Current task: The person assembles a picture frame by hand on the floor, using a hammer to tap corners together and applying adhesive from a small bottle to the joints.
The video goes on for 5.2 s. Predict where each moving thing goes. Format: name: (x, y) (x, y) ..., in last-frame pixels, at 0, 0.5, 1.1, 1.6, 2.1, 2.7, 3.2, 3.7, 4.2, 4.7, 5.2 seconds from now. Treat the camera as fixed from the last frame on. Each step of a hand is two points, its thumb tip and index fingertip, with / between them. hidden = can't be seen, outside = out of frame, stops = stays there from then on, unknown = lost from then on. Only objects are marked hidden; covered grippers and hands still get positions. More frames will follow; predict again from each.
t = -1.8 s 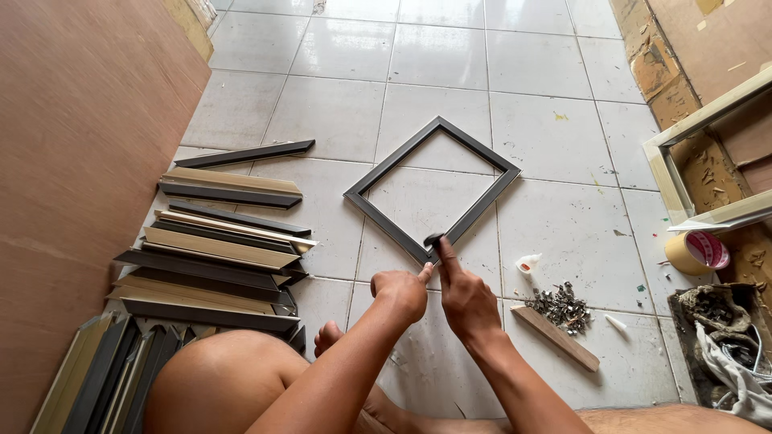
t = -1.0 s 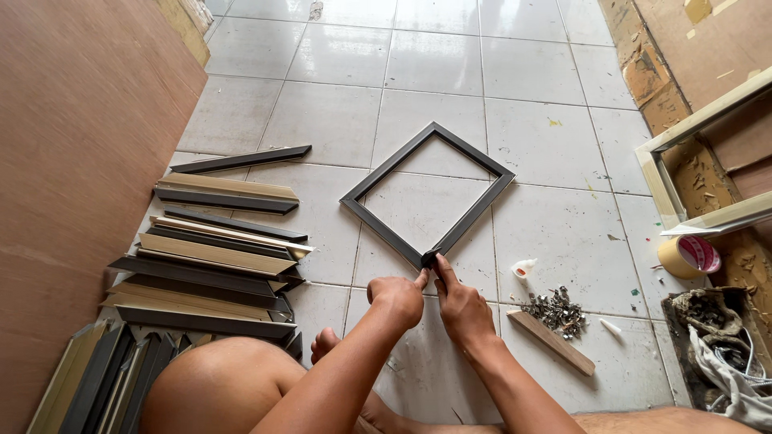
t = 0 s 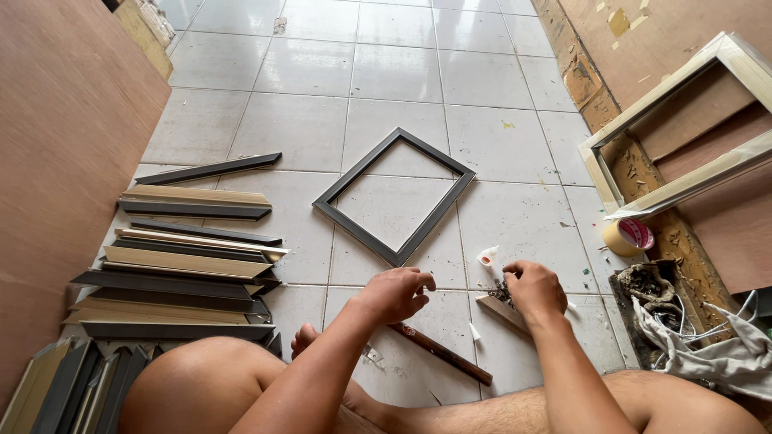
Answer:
hammer with wooden handle: (434, 347) (434, 347) (434, 347) (434, 347) (434, 347) (434, 347) (412, 300) (417, 250) (404, 261) (405, 262) (426, 257)
left hand: (424, 304)/(430, 299) (421, 306)/(426, 301) (419, 305)/(424, 302) (381, 292)/(387, 261) (383, 289)/(388, 262) (383, 288)/(388, 263) (369, 272)/(379, 258) (376, 277)/(393, 259) (374, 285)/(388, 262) (374, 288)/(388, 263) (382, 289)/(389, 262)
right hand: (509, 280)/(505, 274) (506, 288)/(503, 286) (498, 285)/(498, 282) (417, 265)/(415, 262) (406, 263)/(405, 263) (408, 260)/(405, 259) (411, 317)/(411, 316) (420, 273)/(418, 240) (413, 282)/(408, 259) (412, 284)/(408, 261) (424, 274)/(424, 262)

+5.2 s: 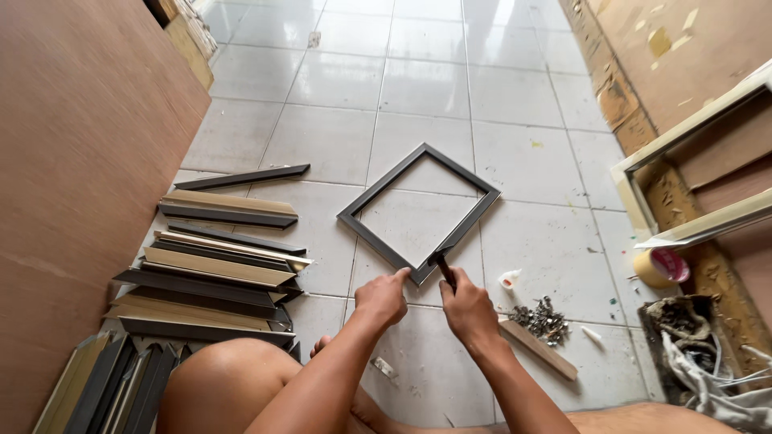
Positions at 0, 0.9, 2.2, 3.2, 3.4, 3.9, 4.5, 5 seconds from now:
hammer with wooden handle: (446, 272) (677, 260) (696, 360) (473, 305) (483, 315) (454, 331) (445, 342) (399, 341)
left hand: (401, 302)/(409, 275) (419, 253)/(426, 172) unknown
right hand: (444, 291)/(445, 278) (645, 300)/(608, 232) (656, 356)/(643, 308) (461, 304)/(458, 293) (476, 316)/(471, 321) (441, 330)/(442, 341) (441, 324)/(441, 322) (415, 360)/(416, 353)

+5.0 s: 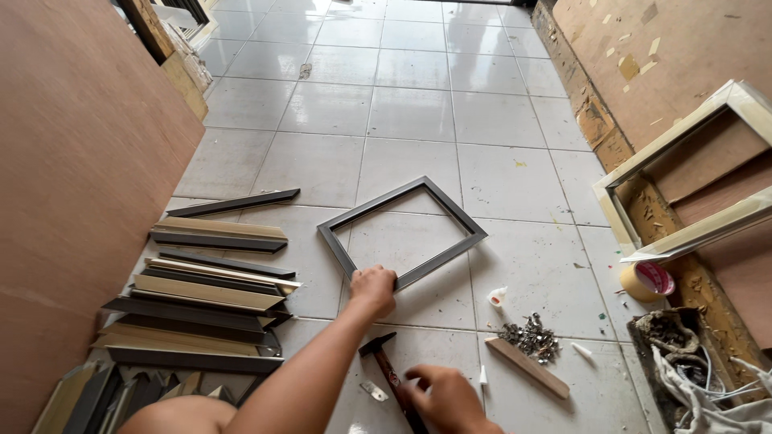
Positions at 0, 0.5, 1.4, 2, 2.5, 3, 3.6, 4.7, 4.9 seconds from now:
assembled black picture frame: (402, 233) (383, 255) (424, 202) (680, 173) (711, 178) (716, 183) hidden hidden hidden
long mitered frame strip: (234, 204) (234, 204) (234, 204) (234, 204) (234, 204) (234, 204) (234, 204) (239, 224) (250, 224)
left hand: (383, 300)/(395, 293) (314, 276)/(338, 280) (416, 228)/(416, 231) (628, 179)/(612, 206) (743, 181)/(713, 197) (569, 213)/(558, 217) (222, 321)/(225, 314) (163, 299)/(178, 291) (163, 302)/(176, 295)
right hand: (404, 395)/(406, 388) (452, 301)/(451, 312) (494, 285)/(516, 229) (711, 172)/(714, 186) (770, 163)/outside (554, 185)/(549, 189) (309, 299)/(311, 300) (223, 247)/(231, 227) (253, 244)/(251, 235)

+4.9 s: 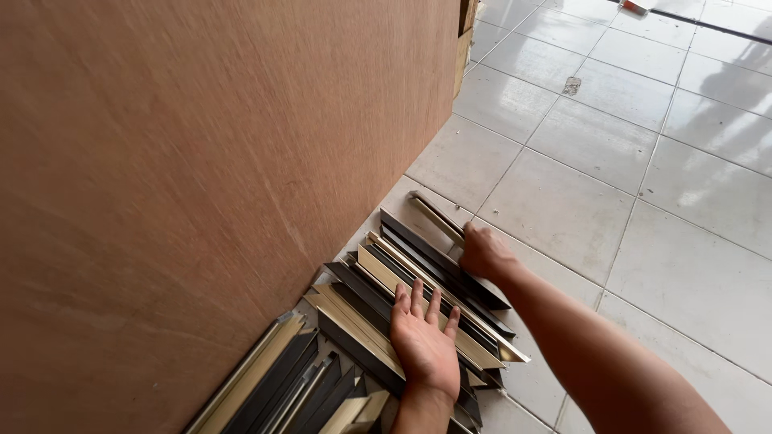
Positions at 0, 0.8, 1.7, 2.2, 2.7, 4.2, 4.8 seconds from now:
long mitered frame strip: (446, 221) (347, 304) (310, 365) (311, 360) (311, 353) (351, 342) (343, 341)
long mitered frame strip: (444, 224) (325, 340) (281, 405) (284, 400) (284, 395) outside outside
short mitered frame strip: hidden hidden hidden (247, 402) (260, 373) outside outside
left hand: (404, 306)/(399, 290) (285, 339)/(268, 324) (252, 392)/(262, 387) (289, 399)/(273, 368) (289, 356)/(287, 353) outside outside
right hand: (470, 261)/(468, 248) (302, 332)/(313, 322) (278, 410)/(276, 408) (282, 407)/(289, 407) (276, 393)/(278, 394) outside outside

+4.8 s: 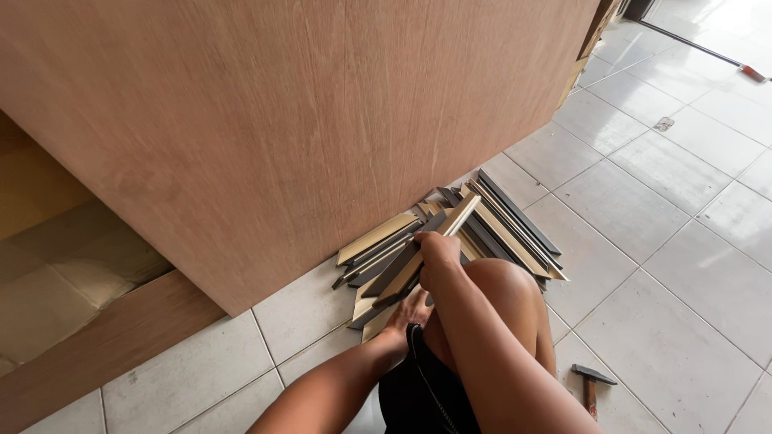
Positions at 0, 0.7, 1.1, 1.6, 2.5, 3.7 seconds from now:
long mitered frame strip: (432, 247) (437, 244) (438, 245) (416, 251) (582, 355) (576, 359)
long mitered frame strip: (434, 245) (437, 242) (438, 243) (417, 248) (589, 353) (585, 359)
short mitered frame strip: (404, 256) (405, 248) (409, 246) (389, 255) (560, 344) (547, 347)
short mitered frame strip: hidden hidden hidden (398, 226) (575, 354) (570, 353)
left hand: (436, 311)/(445, 305) (449, 300)/(449, 294) (435, 290)/(437, 291) (421, 229)/(421, 215) (611, 340)/(594, 332) (592, 345)/(587, 349)
right hand: (409, 236)/(427, 247) (416, 228)/(435, 241) (424, 227)/(444, 244) (400, 231)/(414, 245) (620, 425)/(621, 424) outside

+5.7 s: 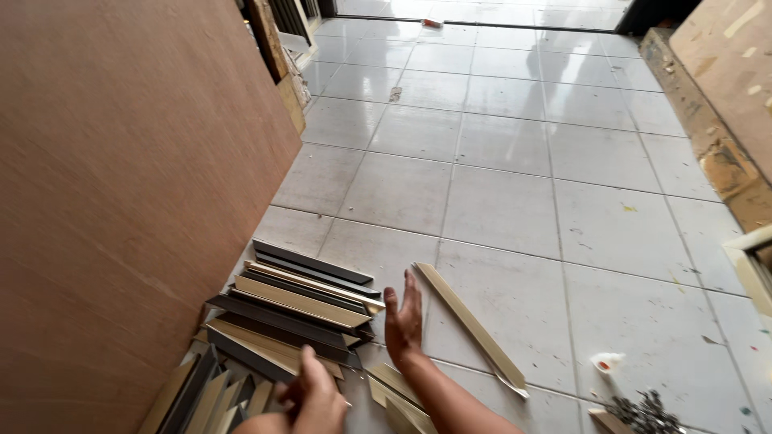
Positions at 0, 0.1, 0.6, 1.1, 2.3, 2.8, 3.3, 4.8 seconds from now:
long mitered frame strip: (472, 327) (472, 327) (472, 327) (473, 326) (445, 332) (440, 327) stops
short mitered frame strip: (408, 416) (408, 416) (408, 416) (408, 416) (408, 416) outside (488, 367) (519, 316)
left hand: (290, 359)/(273, 398) (318, 343)/(292, 391) (302, 331)/(290, 367) (471, 376)/(470, 350) (474, 361)/(467, 360) (454, 390)/(446, 373) (487, 406)/(483, 403) (518, 359)/(515, 336)
right hand: (393, 294)/(412, 276) (370, 294)/(391, 275) (345, 288)/(360, 270) (500, 394)/(506, 361) (504, 413)/(510, 393) outside (503, 408)/(505, 416) (540, 389)/(534, 387)

